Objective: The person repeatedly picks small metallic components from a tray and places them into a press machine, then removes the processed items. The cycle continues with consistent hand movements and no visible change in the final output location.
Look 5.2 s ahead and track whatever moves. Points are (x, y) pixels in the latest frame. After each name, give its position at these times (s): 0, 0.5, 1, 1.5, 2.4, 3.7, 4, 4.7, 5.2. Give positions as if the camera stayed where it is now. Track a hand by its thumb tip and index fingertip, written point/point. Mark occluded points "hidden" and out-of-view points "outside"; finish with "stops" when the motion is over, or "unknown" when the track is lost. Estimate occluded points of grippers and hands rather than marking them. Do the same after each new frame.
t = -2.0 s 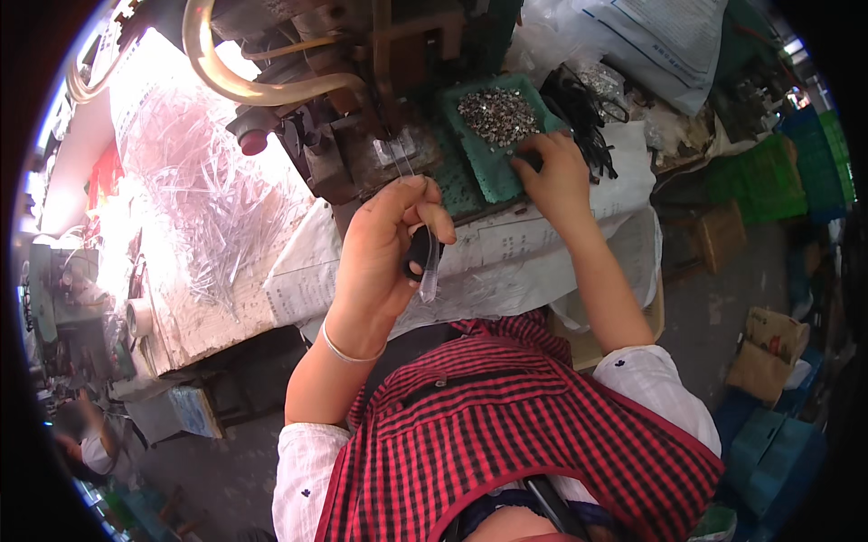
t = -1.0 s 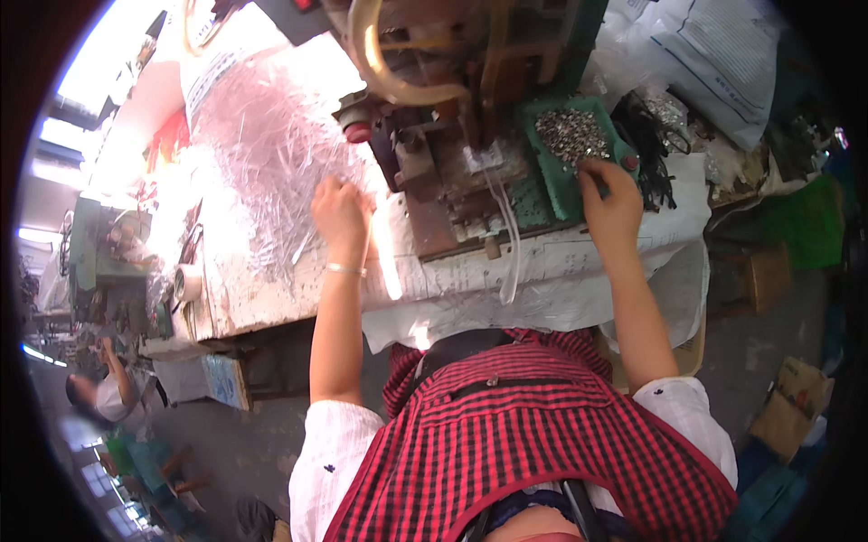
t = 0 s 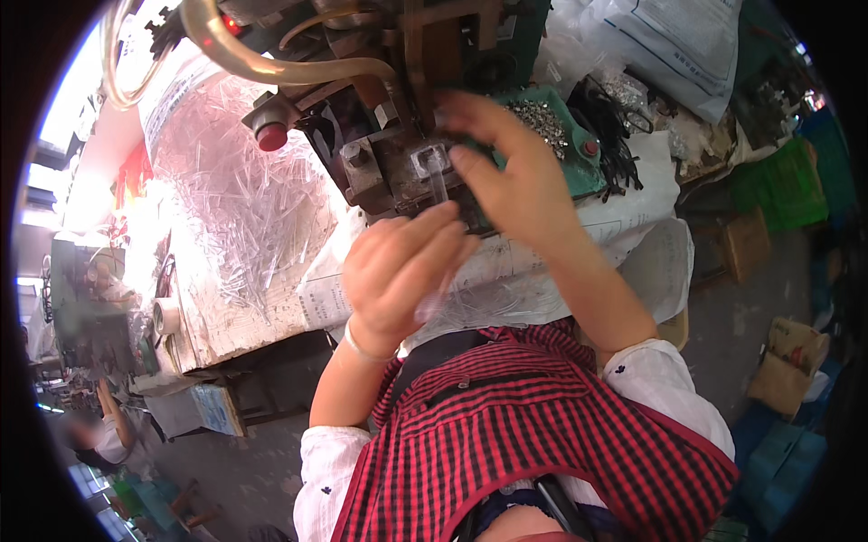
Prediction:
clear plastic strip: (445, 230) (464, 231) (486, 226) (486, 226) hidden hidden hidden hidden hidden
clear plastic strip: hidden hidden hidden hidden (274, 230) (466, 230) (466, 230) (466, 230) hidden
left hand: (457, 234)/(443, 228) (469, 225)/(467, 218) (222, 262)/(216, 253) (307, 210)/(304, 212) (275, 211)/(273, 196) (352, 276)/(344, 258) (315, 223)/(312, 225) (311, 218)/(311, 208) (360, 241)/(352, 217)
right hand: (466, 151)/(464, 91) (571, 171)/(573, 163) (565, 156)/(562, 141) (605, 186)/(603, 176) (434, 148)/(454, 99) (549, 167)/(550, 161) (534, 149)/(532, 141) (471, 136)/(467, 123) (437, 165)/(452, 105)

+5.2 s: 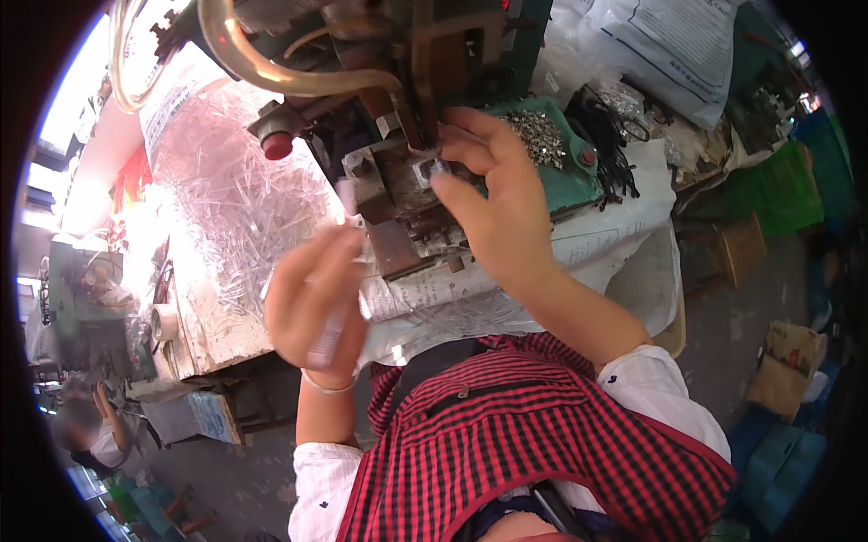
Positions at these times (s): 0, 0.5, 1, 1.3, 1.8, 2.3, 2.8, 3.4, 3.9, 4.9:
small black tool: hidden (441, 249) (344, 272) (304, 282) (260, 294) (323, 239) (337, 260) (361, 295) (343, 278) (311, 245)
clear plastic strip: (342, 278) (463, 239) (467, 241) (467, 241) (467, 241) (467, 241) hidden hidden hidden hidden
clear plastic strip: hidden hidden hidden hidden (280, 268) (283, 246) (463, 244) (462, 241) (462, 241) hidden
left hand: (360, 253)/(352, 229) (476, 238)/(478, 224) (325, 337)/(309, 325) (268, 250)/(264, 250) (284, 277)/(277, 280) (309, 232)/(306, 229) (465, 228)/(467, 223) (388, 302)/(392, 287) (288, 255)/(288, 257) (287, 234)/(294, 219)
right hand: (436, 176)/(450, 115) (544, 178)/(544, 163) (555, 164)/(554, 152) (534, 137)/(529, 130) (594, 192)/(594, 180) (443, 157)/(456, 119) (535, 137)/(540, 101) (547, 177)/(550, 169) (547, 169)/(544, 160) (430, 162)/(447, 109)

